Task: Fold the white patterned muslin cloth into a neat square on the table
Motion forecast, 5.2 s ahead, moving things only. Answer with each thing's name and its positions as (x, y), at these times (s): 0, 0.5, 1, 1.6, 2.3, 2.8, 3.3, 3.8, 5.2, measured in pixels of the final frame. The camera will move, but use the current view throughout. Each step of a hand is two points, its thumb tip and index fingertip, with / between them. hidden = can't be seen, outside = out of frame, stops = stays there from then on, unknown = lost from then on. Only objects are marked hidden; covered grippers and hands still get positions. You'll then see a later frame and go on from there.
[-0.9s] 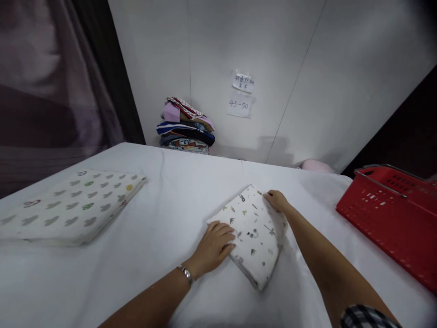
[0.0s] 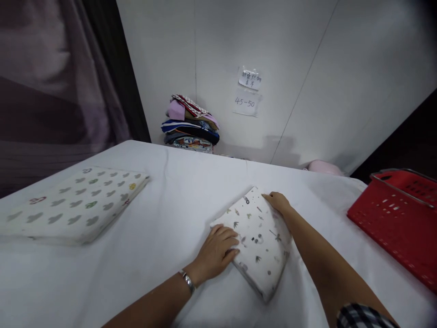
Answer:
white patterned muslin cloth: (255, 241) (256, 239) (252, 219) (243, 215) (243, 213) stops
left hand: (239, 251)/(240, 247) (255, 302)/(257, 261) (209, 228)/(220, 225) (201, 205)/(206, 204) (215, 242)/(222, 234) (224, 240)/(227, 236) (224, 244)/(229, 237) (225, 243)/(226, 235) (236, 244)/(235, 241)
right hand: (263, 194)/(268, 200) (268, 197)/(274, 202) (280, 208)/(285, 222) (271, 235)/(275, 254) (279, 239)/(274, 240) (273, 242)/(272, 244) (272, 240)/(275, 247) (272, 242)/(271, 240) (263, 244)/(254, 240)

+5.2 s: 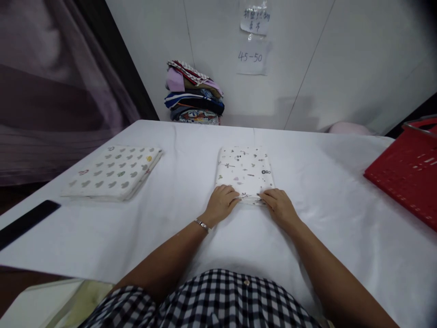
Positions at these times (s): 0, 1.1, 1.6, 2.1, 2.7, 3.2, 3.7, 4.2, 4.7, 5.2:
left hand: (240, 199)/(240, 197) (237, 200)/(236, 198) (224, 202)/(228, 196) (224, 204)/(228, 198) (222, 203)/(227, 200) stops
right hand: (266, 199)/(257, 196) (271, 198)/(262, 195) (274, 200)/(264, 194) (275, 200)/(264, 195) (276, 181)/(276, 184) (272, 181)/(272, 184) (271, 173)/(271, 178) (267, 167)/(268, 172) (265, 161)/(267, 166) (265, 158)/(266, 162)

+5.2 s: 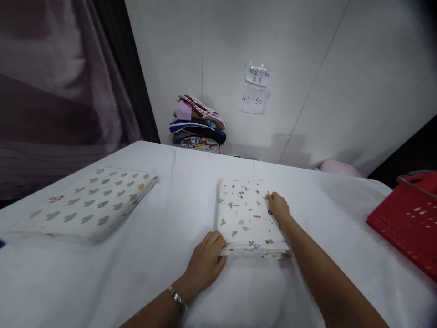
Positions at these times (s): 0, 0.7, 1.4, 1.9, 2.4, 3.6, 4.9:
white patterned muslin cloth: (248, 216) (247, 216) (250, 225) (251, 224) (254, 225) (253, 225) (250, 221)
left hand: (218, 256)/(225, 252) (218, 256)/(224, 252) (220, 252)/(231, 240) (260, 272)/(264, 265) (269, 273)/(270, 266) (271, 281)/(273, 274) (268, 282)/(276, 278)
right hand: (268, 195)/(269, 199) (265, 191)/(267, 196) (284, 216)/(282, 219) (281, 249)/(280, 251) (276, 272)/(278, 280) (280, 275)/(280, 279) (272, 236)/(279, 245)

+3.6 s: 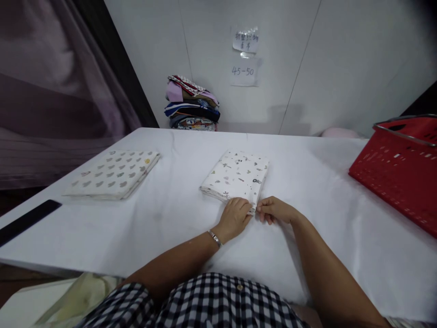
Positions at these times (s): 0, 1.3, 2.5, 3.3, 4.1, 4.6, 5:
left hand: (251, 214)/(252, 210) (249, 215)/(254, 212) (237, 214)/(245, 214) (219, 201)/(222, 197) (228, 199)/(226, 199) (222, 198)/(225, 199) (220, 200)/(226, 198)
right hand: (257, 209)/(258, 213) (255, 187)/(261, 193) (262, 171)/(265, 175) (268, 195)/(263, 189) (260, 193)/(256, 191) (271, 195)/(261, 189) (272, 197)/(261, 191)

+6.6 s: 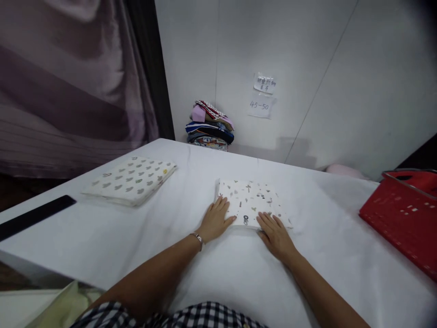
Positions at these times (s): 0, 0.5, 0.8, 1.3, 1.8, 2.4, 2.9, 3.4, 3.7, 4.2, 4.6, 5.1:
white patterned muslin cloth: (250, 204) (248, 203) (247, 203) (245, 205) (245, 204) (244, 199) (244, 198) (241, 197) (242, 197) (243, 199) (243, 197) (240, 198)
left hand: (235, 216)/(231, 203) (234, 217)/(231, 204) (235, 212)/(231, 202) (235, 195)/(230, 186) (233, 191)/(227, 184) (220, 193)/(215, 181) (227, 212)/(229, 208) (227, 212)/(228, 213) (226, 216)/(231, 210) (220, 213)/(227, 209) (213, 210)/(226, 207) (219, 220)/(228, 206)
right hand: (261, 231)/(255, 217) (265, 209)/(266, 199) (266, 211)/(266, 202) (258, 192)/(263, 185) (258, 192)/(263, 186) (269, 220)/(272, 211) (258, 227)/(254, 221) (255, 226)/(249, 221) (256, 229)/(249, 219) (267, 230)/(255, 219) (266, 227)/(254, 217) (281, 216)/(259, 205)

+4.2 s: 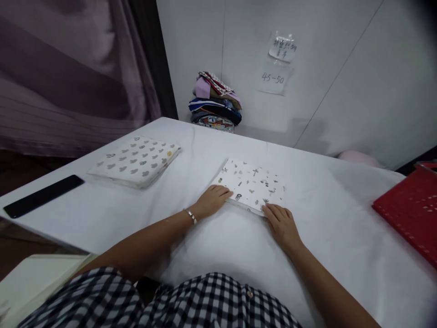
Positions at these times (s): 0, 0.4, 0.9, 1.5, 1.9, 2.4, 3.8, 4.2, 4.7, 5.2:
white patterned muslin cloth: (250, 186) (251, 184) (248, 186) (271, 200) (254, 208) stops
left hand: (226, 199)/(234, 196) (219, 196)/(232, 193) (225, 206)/(235, 193) (224, 180)/(236, 159) (234, 178)/(236, 173) (237, 172)/(237, 169) (244, 173)/(244, 172) stops
right hand: (273, 218)/(262, 207) (273, 215)/(262, 205) (291, 206)/(269, 195) (327, 194)/(318, 169) (281, 184)/(282, 178) (280, 183)/(285, 176) (269, 180)/(266, 177) (268, 177)/(266, 179) (267, 177)/(265, 176) (269, 185)/(272, 182)

